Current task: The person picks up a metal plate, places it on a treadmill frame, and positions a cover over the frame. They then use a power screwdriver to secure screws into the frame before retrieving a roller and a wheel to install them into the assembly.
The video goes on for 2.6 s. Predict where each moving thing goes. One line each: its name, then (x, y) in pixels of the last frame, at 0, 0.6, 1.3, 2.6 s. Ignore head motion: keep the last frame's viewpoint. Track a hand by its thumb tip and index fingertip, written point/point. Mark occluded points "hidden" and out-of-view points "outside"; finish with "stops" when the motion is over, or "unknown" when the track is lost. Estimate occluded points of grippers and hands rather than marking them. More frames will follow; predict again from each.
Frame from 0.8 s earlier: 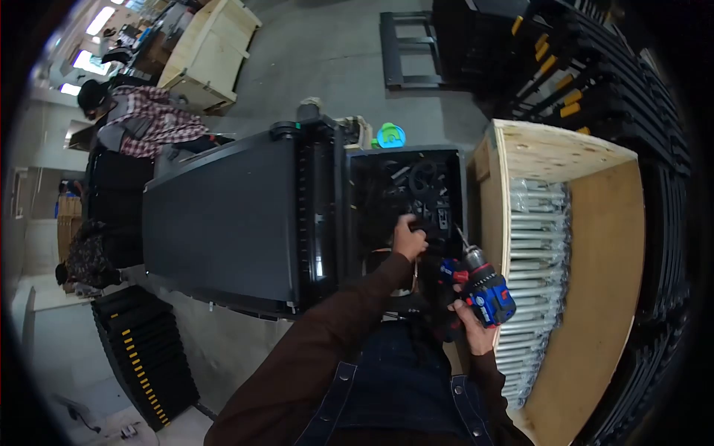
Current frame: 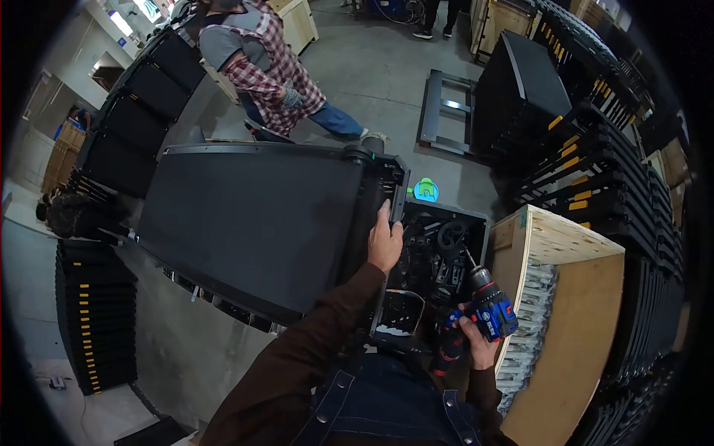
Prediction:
blue and red cordless drill with metal chuck: (491, 313) (452, 222) (412, 181) (423, 289)
left hand: (400, 220)/(387, 198) (399, 228)/(387, 200) (397, 227)/(385, 198) (289, 255)/(283, 235)
right hand: (464, 319)/(472, 303) (439, 248)/(439, 229) (424, 202)/(423, 190) (415, 307)/(438, 293)

